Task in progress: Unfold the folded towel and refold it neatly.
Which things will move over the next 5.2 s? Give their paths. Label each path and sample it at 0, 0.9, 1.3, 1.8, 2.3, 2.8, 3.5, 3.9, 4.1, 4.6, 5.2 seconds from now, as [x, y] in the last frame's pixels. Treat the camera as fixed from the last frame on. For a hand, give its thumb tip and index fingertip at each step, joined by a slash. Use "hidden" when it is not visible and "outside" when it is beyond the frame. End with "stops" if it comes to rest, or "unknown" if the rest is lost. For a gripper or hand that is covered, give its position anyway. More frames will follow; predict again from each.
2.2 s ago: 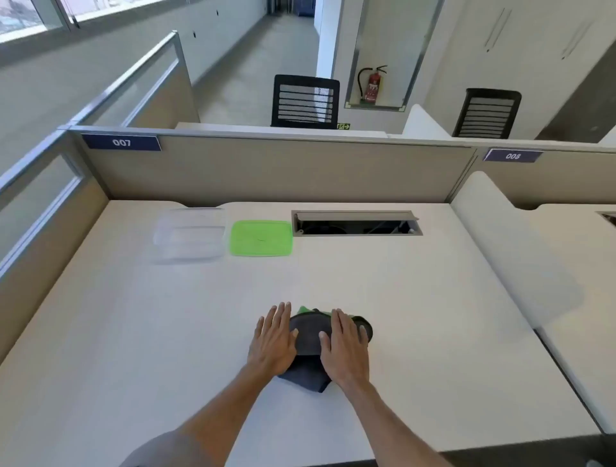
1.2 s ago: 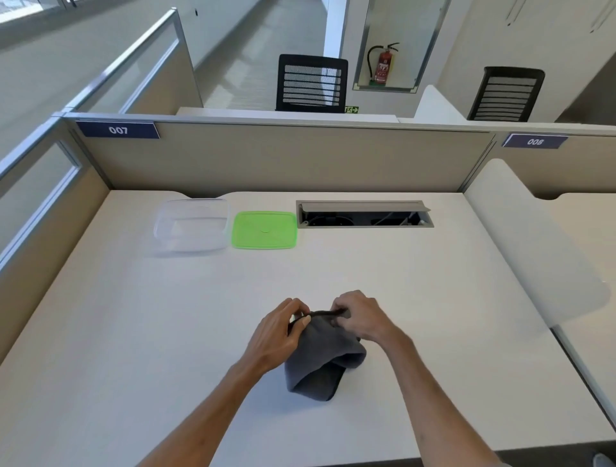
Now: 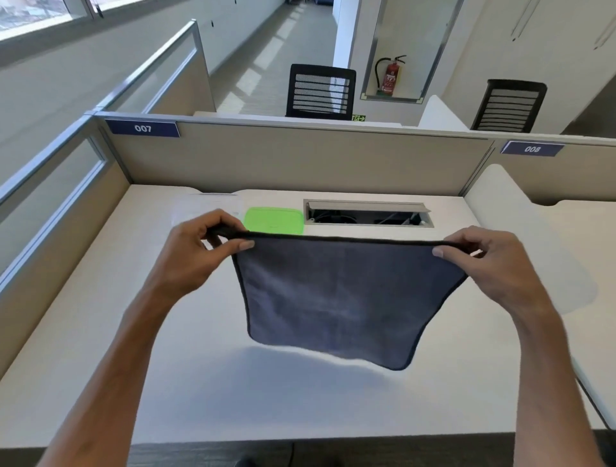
grey and green towel: [339, 297] [330, 294] [328, 218] [317, 311] [316, 334] [316, 317] [314, 296] stops
left hand: [249, 245]/[242, 238] [260, 250]/[254, 245] [248, 183]/[239, 178] [247, 364]/[243, 358] [241, 409]/[250, 396] [247, 339]/[246, 337] [253, 271]/[250, 275] [257, 264]/[252, 269] [257, 268]/[246, 265] [280, 304]/[270, 285] [320, 327]/[321, 318]
right hand: [436, 251]/[441, 252] [400, 257]/[393, 255] [419, 194]/[413, 189] [394, 351]/[387, 345] [393, 407]/[377, 400] [387, 339]/[382, 333] [368, 271]/[365, 268] [368, 271]/[364, 268] [371, 274]/[370, 265] [350, 298]/[358, 282] [368, 306]/[380, 318]

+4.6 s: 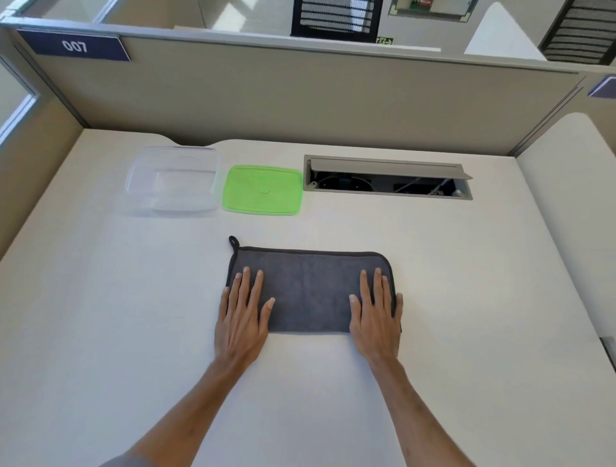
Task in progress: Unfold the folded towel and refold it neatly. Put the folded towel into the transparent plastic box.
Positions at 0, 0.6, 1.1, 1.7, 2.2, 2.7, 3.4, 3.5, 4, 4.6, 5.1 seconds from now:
grey and green towel: [310, 291] [311, 292] [288, 294] [268, 285] [267, 286] [271, 291] [281, 303] [280, 303] [279, 306] [198, 211] [171, 152]
left hand: [267, 302]/[255, 275] [316, 338]/[318, 323] [297, 253]/[308, 259] [242, 271]/[239, 263] [248, 272]/[237, 236] [284, 264]/[285, 239] [257, 286]/[243, 273] [254, 287]/[242, 277] [258, 287]/[251, 278] [160, 193]/[166, 184] [134, 142]/[138, 138]
right hand: [357, 297]/[369, 274] [381, 310]/[395, 327] [323, 290]/[334, 283] [261, 321]/[272, 291] [277, 324]/[287, 293] [305, 317]/[319, 321] [322, 277]/[330, 263] [317, 273]/[332, 264] [306, 311]/[314, 308] [230, 203]/[235, 196] [199, 148]/[208, 149]

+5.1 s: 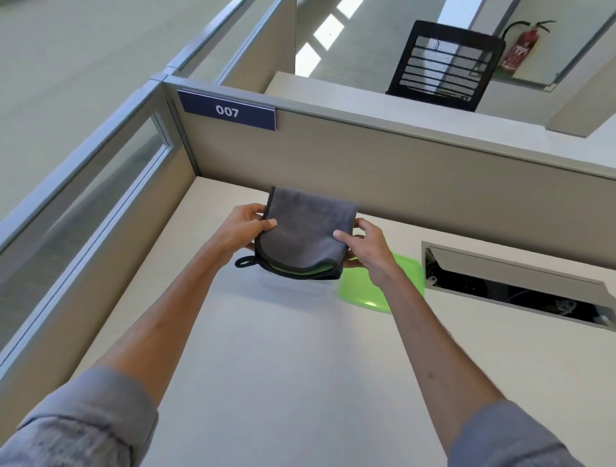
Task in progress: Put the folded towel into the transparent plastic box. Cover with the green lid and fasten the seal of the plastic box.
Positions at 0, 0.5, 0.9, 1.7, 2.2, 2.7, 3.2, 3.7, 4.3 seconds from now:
grey and green towel: [304, 233] [304, 240] [300, 246] [302, 247] [307, 262] [317, 258] [305, 257] stops
green plastic lid: [383, 282] [383, 282] [383, 282] [383, 282] [383, 282] [383, 282] [384, 278] [401, 309] [352, 295]
left hand: [273, 220]/[275, 214] [273, 233]/[267, 226] [266, 251]/[259, 234] [273, 220]/[268, 200] [286, 245]/[297, 236] [297, 239]/[298, 224] [344, 305]/[362, 286] [349, 329]/[367, 308] [321, 281]/[319, 268]
right hand: [336, 235]/[342, 234] [339, 255]/[346, 239] [329, 275]/[348, 228] [328, 248]/[348, 201] [341, 261]/[335, 255] [361, 253]/[354, 241] [377, 317]/[376, 307] [390, 327]/[380, 319] [384, 261]/[378, 243]

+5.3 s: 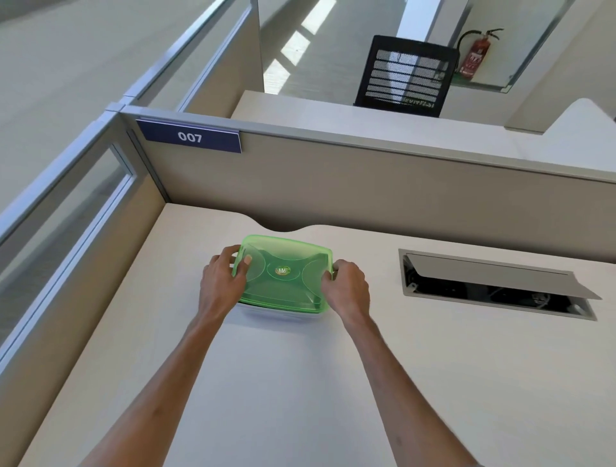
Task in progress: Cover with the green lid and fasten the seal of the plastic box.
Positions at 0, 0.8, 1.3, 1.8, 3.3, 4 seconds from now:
left hand: [246, 257]/[239, 249] [238, 281]/[232, 269] [241, 294]/[242, 288] [242, 298]/[241, 288] [253, 245]/[253, 254] [265, 258]/[252, 239]
right hand: [329, 272]/[335, 277] [316, 301]/[328, 302] [317, 310]/[327, 306] [322, 314]/[329, 313] [326, 253]/[330, 265] [318, 286]/[325, 262]

